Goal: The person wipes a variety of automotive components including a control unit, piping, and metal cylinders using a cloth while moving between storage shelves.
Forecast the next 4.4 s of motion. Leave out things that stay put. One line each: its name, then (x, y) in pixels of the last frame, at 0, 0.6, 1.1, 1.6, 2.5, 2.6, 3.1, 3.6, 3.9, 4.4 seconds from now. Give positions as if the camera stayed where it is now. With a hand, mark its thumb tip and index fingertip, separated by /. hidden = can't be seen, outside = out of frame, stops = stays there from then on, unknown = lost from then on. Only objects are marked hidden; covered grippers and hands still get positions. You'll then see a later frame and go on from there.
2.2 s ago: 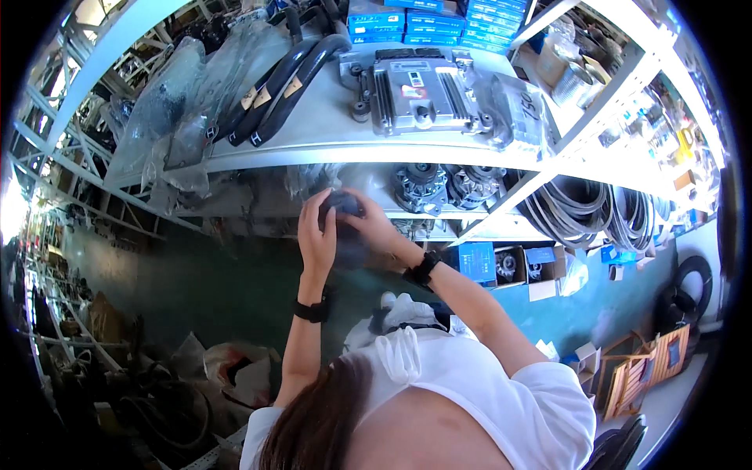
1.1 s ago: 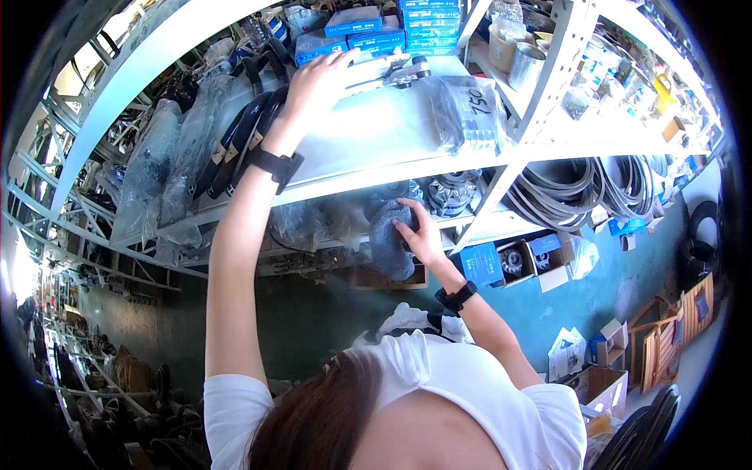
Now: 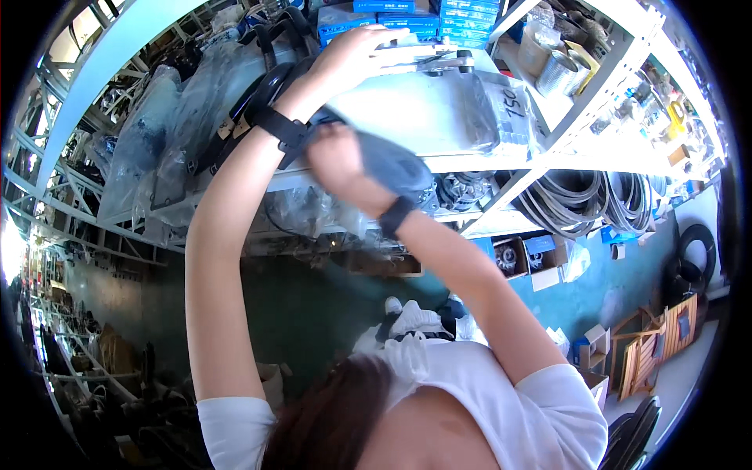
dark gray cloth: (382, 162) (388, 171) (420, 150) (386, 172) (338, 186) (337, 190) (292, 205) (322, 205) (338, 182) (324, 184)
silver control unit: (411, 56) (408, 59) (418, 58) (411, 59) (415, 71) (414, 71) (403, 94) stops
left hand: (398, 62)/(410, 33) (402, 64)/(405, 33) (408, 61)/(416, 32) (400, 69)/(406, 40) (398, 84)/(411, 57) (395, 89)/(413, 61) (411, 132)/(432, 108) (390, 189)/(390, 154) (358, 232)/(320, 214) (348, 214)/(320, 202)
right hand: (323, 151)/(322, 140) (411, 122)/(417, 91) (382, 106)/(390, 95) (328, 170)/(317, 146) (268, 175)/(266, 162) (257, 187)/(256, 173) (292, 245)/(280, 213) (327, 205)/(323, 173) (333, 158)/(343, 123) (288, 184)/(279, 160)

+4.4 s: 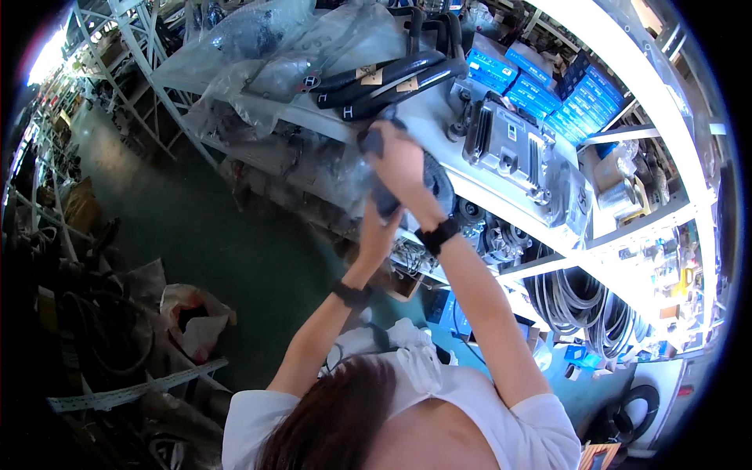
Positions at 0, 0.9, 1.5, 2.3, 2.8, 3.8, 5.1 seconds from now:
dark gray cloth: (402, 174) (423, 227) (493, 317) (512, 386) (525, 378) (518, 348) (577, 262)
left hand: (400, 212)/(381, 187) (373, 240)/(386, 223) (452, 295)/(466, 286) (511, 377)/(525, 380) (507, 373)/(528, 366) (507, 353)/(517, 333) (604, 180)/(612, 167)
right hand: (369, 154)/(376, 129) (427, 255)/(445, 236) (500, 334)/(519, 331) (507, 390)/(512, 390) (523, 381)/(525, 384) (509, 362)/(532, 352) (583, 253)/(595, 238)

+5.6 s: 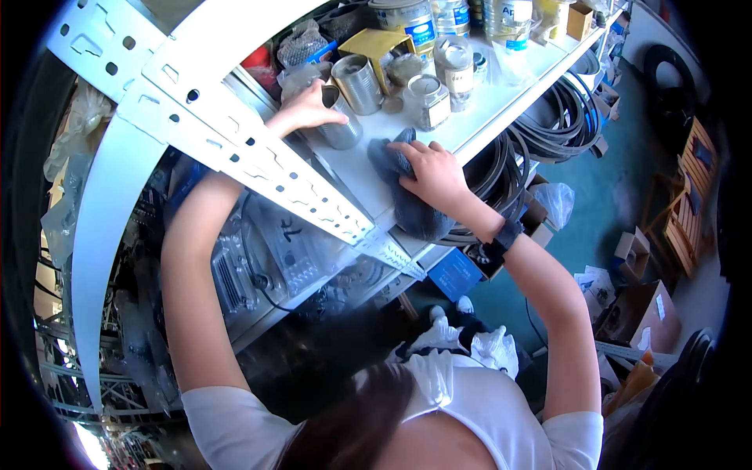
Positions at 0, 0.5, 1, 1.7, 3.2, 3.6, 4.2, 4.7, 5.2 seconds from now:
dark gray cloth: (409, 190) (405, 192) (403, 177) (379, 164) (397, 169) (370, 190) (418, 183) (461, 164) (417, 187)
open ribbed metal can: (336, 119) (318, 132) (301, 124) (300, 119) (298, 121) (300, 120) (301, 121) (329, 119) (326, 118)
left hand: (344, 124)/(322, 86) (322, 134)/(295, 104) (310, 124)/(289, 95) (311, 123)/(300, 90) (302, 125)/(291, 91) (302, 124)/(291, 90) (307, 116)/(289, 96) (325, 106)/(297, 101) (332, 102)/(309, 84)
right hand: (408, 178)/(396, 149) (405, 185)/(392, 153) (394, 152)/(379, 124) (344, 143)/(336, 135) (375, 135)/(364, 123) (354, 187)/(345, 167) (419, 196)/(402, 171) (463, 176)/(456, 146) (415, 187)/(402, 162)

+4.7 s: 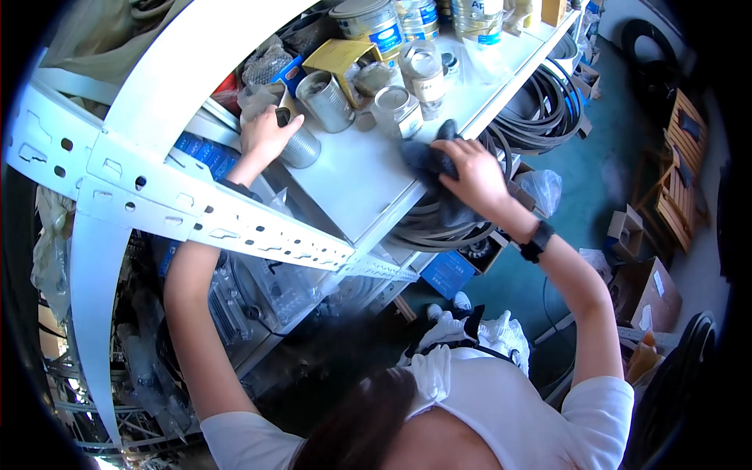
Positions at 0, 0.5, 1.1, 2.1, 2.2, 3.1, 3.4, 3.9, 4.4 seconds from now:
dark gray cloth: (437, 170) (395, 199) (523, 168) (401, 184) (378, 195) (427, 203) (409, 205) (388, 244) (431, 215)
left hand: (292, 124)/(264, 122) (300, 118)/(275, 102) (268, 174)/(259, 132) (398, 292)/(397, 276) (400, 280)/(395, 262) (449, 266)/(430, 235) (453, 271)/(431, 245) (398, 334)/(386, 318) (361, 384)/(354, 374)
right hand: (440, 182)/(430, 152) (393, 198)/(376, 175) (521, 156)/(523, 132) (402, 204)/(389, 175) (362, 217)/(355, 200) (442, 211)/(437, 180) (418, 199)/(403, 171) (406, 240)/(385, 218) (443, 185)/(433, 163)

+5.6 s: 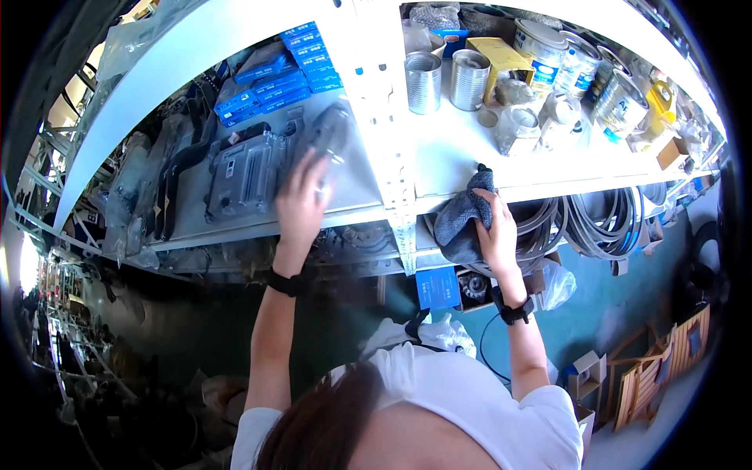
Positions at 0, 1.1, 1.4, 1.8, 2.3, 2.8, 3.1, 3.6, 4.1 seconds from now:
dark gray cloth: (464, 217) (452, 217) stops
plastic-bagged part marked 750: (323, 143) (357, 113) (358, 111) (359, 115) (364, 114) (364, 119) (361, 119) (361, 119) (367, 117)
left hand: (328, 184)/(324, 161) (312, 128)/(308, 117) (319, 119)/(311, 109) (324, 111)/(319, 105) (330, 115)/(324, 106) (336, 123)/(330, 109) (334, 127)/(329, 113) (326, 119)/(327, 110) (330, 119)/(328, 108)
right hand: (479, 222)/(480, 193) (467, 225)/(465, 199) stops

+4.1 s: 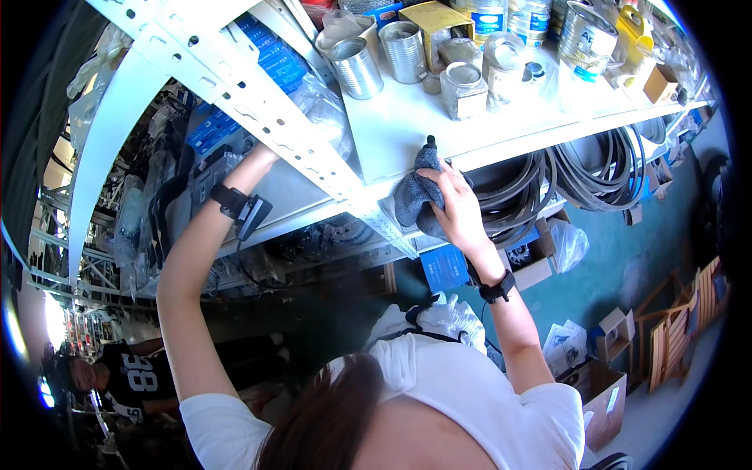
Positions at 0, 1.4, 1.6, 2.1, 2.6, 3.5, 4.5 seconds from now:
dark gray cloth: (417, 193) (413, 183) (414, 187) (403, 186) (405, 188) (300, 192) (391, 120)
plastic-bagged part marked 750: (320, 116) (294, 92) (296, 108) (319, 113) (323, 115) (286, 130) (286, 130)
left hand: (287, 127)/(285, 117) (253, 109)/(252, 116) (254, 115)/(255, 125) (281, 122)/(275, 135) (292, 135)/(294, 132) (352, 251)/(330, 230) (322, 254)/(297, 230)
right hand: (437, 201)/(423, 177) (379, 148)/(385, 137) (382, 164)/(388, 153) (416, 189)/(413, 166) (424, 194)/(417, 167) (317, 174)/(298, 141) (375, 90)/(375, 85)

